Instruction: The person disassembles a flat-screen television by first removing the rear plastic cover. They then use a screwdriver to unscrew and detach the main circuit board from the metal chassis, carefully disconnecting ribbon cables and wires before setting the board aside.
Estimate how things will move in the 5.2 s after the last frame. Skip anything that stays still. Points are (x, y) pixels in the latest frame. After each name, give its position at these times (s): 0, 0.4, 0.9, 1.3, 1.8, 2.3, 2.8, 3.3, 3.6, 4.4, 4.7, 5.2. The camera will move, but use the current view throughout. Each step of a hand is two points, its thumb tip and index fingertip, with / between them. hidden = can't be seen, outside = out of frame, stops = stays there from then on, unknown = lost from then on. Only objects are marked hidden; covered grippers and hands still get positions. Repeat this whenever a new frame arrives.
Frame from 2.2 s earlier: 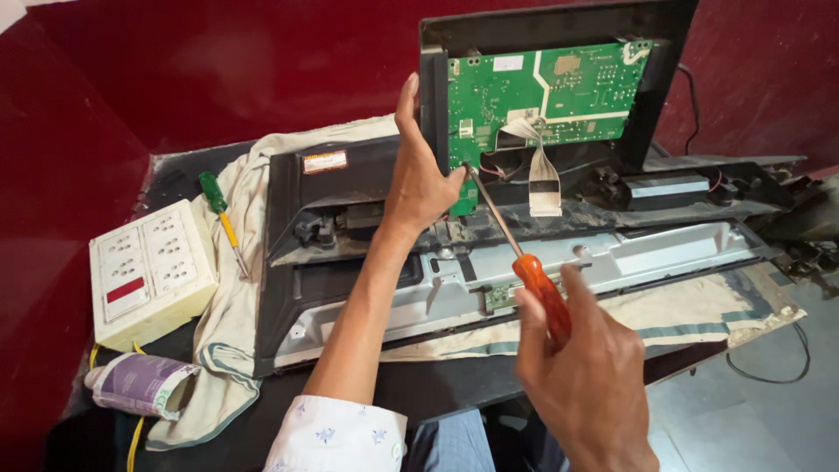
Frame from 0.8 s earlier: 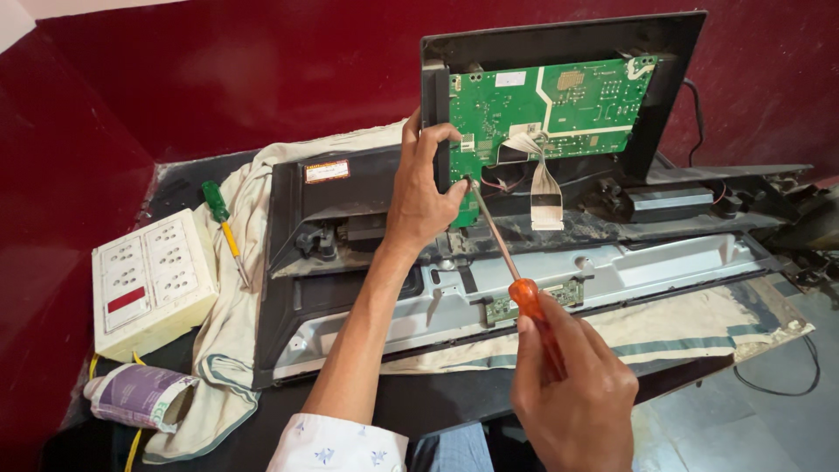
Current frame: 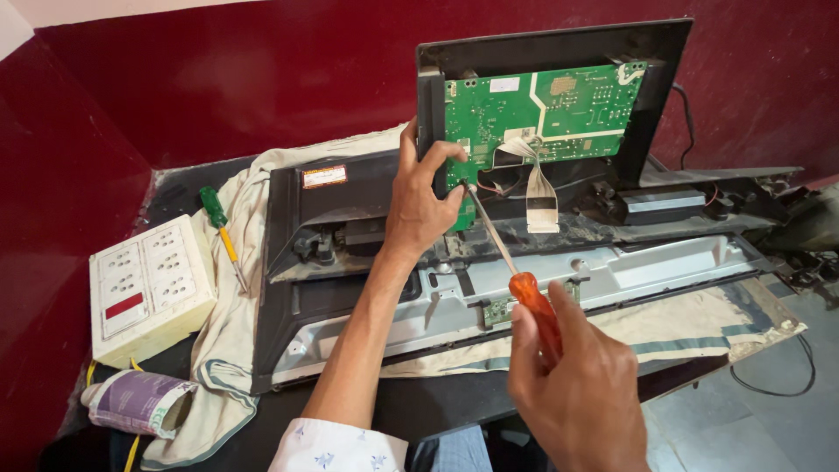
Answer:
left hand: (466, 186)/(461, 158) (466, 188)/(465, 177) (465, 190)/(468, 179) (465, 190)/(468, 179) (467, 189)/(469, 179) (467, 190)/(468, 171) (467, 189)/(468, 173) stops
right hand: (520, 309)/(541, 280) (534, 307)/(554, 274) (536, 310)/(558, 277) (526, 311)/(554, 273) (529, 309)/(552, 277) (531, 316)/(543, 280) (538, 317)/(537, 287) (537, 325)/(540, 286) (544, 317)/(549, 282) (534, 316)/(544, 281) (531, 320)/(558, 280) (537, 321)/(558, 280)

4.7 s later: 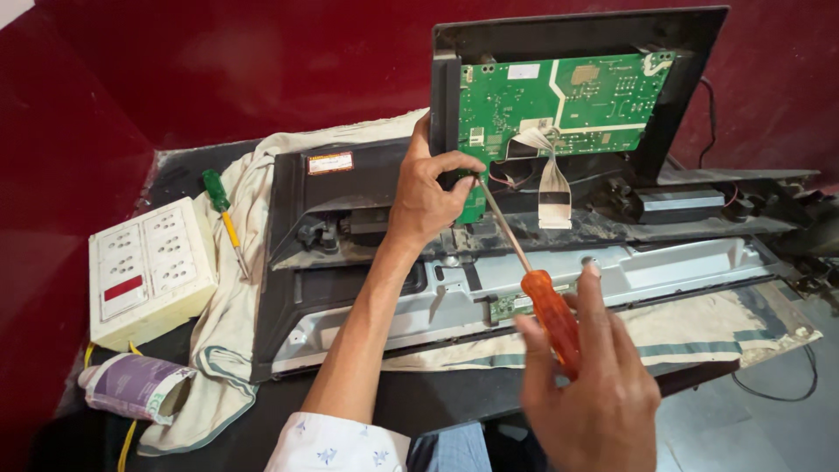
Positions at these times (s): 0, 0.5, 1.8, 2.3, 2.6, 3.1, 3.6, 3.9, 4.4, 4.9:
orange-handled screwdriver: (534, 277) (533, 278) (542, 279) (578, 299) (529, 321) (368, 307) (255, 297) stops
black plastic TV rear cover: (558, 167) (559, 166) (560, 166) (563, 164) (564, 163) (562, 161) (565, 157) (558, 153) (566, 147) (567, 153)
small screw: hidden hidden (479, 176) (488, 176) (491, 173) (497, 172) (490, 171) (486, 171) hidden hidden
left hand: (475, 182)/(483, 166) (474, 181)/(484, 168) (475, 184)/(486, 167) (487, 180)/(483, 167) (489, 180)/(487, 165) (495, 177)/(483, 165) (489, 174)/(478, 162) (486, 172)/(479, 151) (503, 173)/(480, 160) (477, 147)/(459, 144)
right hand: (539, 321)/(569, 281) (545, 321)/(569, 280) (561, 322)/(558, 287) (594, 351)/(604, 304) (559, 362)/(557, 310) (265, 337)/(255, 310) (255, 372)/(251, 337) (349, 292)/(329, 242) (566, 161)/(568, 51) (600, 145)/(567, 57)

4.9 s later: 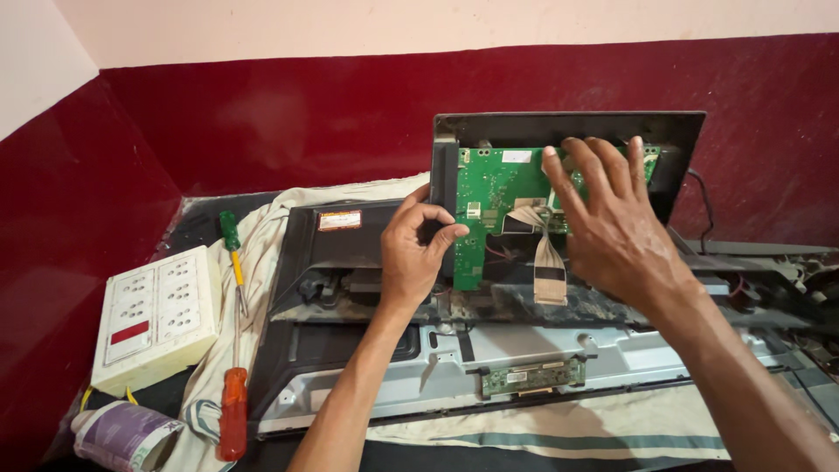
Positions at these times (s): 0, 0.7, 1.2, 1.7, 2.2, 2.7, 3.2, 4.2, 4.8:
black power cord: (708, 210) (708, 210) (708, 210) (708, 210) (708, 210) (710, 189) (703, 177) (700, 178) (815, 138)
left hand: (467, 226)/(450, 221) (226, 191)/(226, 193) (202, 193)/(196, 172) (590, 111)/(553, 103) (595, 122)/(549, 124) (582, 143)/(544, 123) (566, 142)/(535, 129) stops
right hand: (586, 232)/(551, 153) (559, 242)/(555, 155) (580, 216)/(535, 154) (563, 215)/(554, 148) (570, 213)/(562, 142) (689, 174)/(684, 168) (686, 172)/(680, 172) (687, 166)/(679, 167) (821, 140)/(820, 141)

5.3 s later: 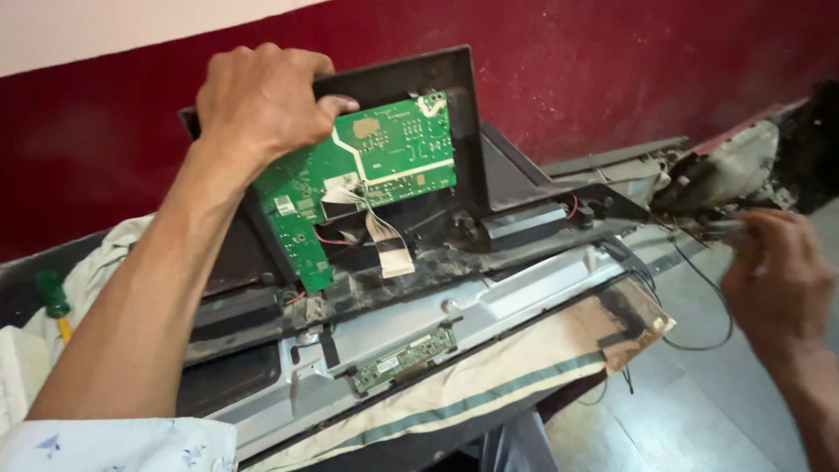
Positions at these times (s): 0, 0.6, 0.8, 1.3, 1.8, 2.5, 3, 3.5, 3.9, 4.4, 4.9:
green main circuit board: (354, 168) (354, 168) (354, 168) (354, 168) (354, 168) (354, 168) (362, 170) (363, 169) (363, 176) (372, 214) (379, 175)
black power cord: (734, 232) (737, 303) (737, 303) (737, 303) (737, 303) (737, 303) (737, 303) (737, 303) hidden hidden hidden
left hand: (358, 116)/(329, 81) (385, 147)/(361, 91) (397, 202)/(380, 103) (404, 214)/(407, 102) (389, 207)/(402, 104) (395, 200)/(411, 103) (394, 197)/(403, 100) (396, 197)/(401, 103) (397, 198)/(416, 104) (424, 187)/(434, 140) (413, 189)/(427, 95)
right hand: (744, 237)/(745, 239) (623, 290)/(626, 259) (502, 201)/(529, 135) (463, 179)/(472, 143) (469, 170)/(466, 139) (480, 166)/(478, 142) (470, 132)/(510, 61) (438, 90)/(422, 43) (439, 68)/(421, 44) (442, 67)/(423, 33) (451, 55)/(443, 22)

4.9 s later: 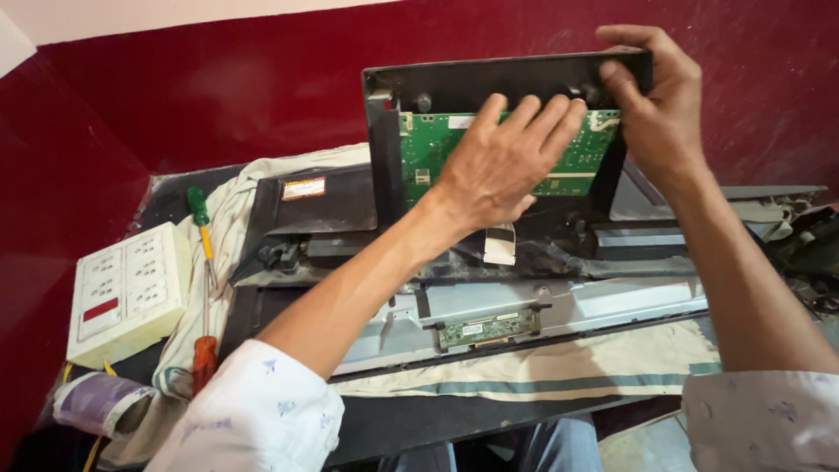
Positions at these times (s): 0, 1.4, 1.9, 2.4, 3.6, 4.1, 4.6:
green main circuit board: (501, 163) (503, 305) (498, 324) (494, 343) (505, 348) (500, 359) (500, 359)
left hand: (529, 180)/(572, 98) (524, 295)/(582, 357) (546, 346)/(580, 386) (575, 405)/(582, 390) (594, 400)/(633, 360) (335, 435)/(307, 397) (345, 381)/(343, 353)
right hand: (602, 66)/(603, 36) (616, 62)/(611, 58) (622, 64)/(614, 52) (625, 62)/(618, 47) (607, 91)/(619, 76) (616, 146)/(698, 51) (637, 188)/(740, 100)

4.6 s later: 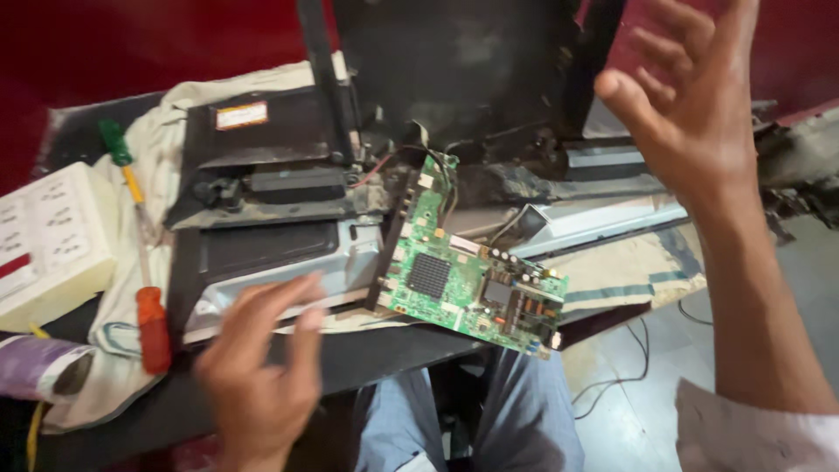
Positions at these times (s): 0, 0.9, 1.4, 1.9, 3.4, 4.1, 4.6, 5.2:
green main circuit board: (469, 282) (464, 286) (467, 290) (463, 284) (454, 305) (369, 330) (332, 318) (370, 260)
black plastic TV rear cover: (469, 105) (469, 105) (469, 105) (469, 105) (469, 105) (467, 102) (429, 70) (428, 91)
thin wires with white connector: (448, 199) (445, 205) (449, 206) (445, 200) (462, 185) (381, 68) stops
left hand: (314, 308)/(309, 280) (401, 257)/(388, 262) (400, 246)/(391, 259) (396, 244)/(389, 261) (388, 276)/(383, 288) (249, 312)/(244, 309) (201, 311)/(198, 312) (250, 247)/(250, 254)
right hand: (607, 90)/outside (445, 230)/(454, 225) (445, 229)/(449, 228) (446, 224)/(446, 225) (471, 191)/(466, 192) (545, 58)/(571, 46) (482, 25)/(508, 45) (503, 39)/(513, 34)

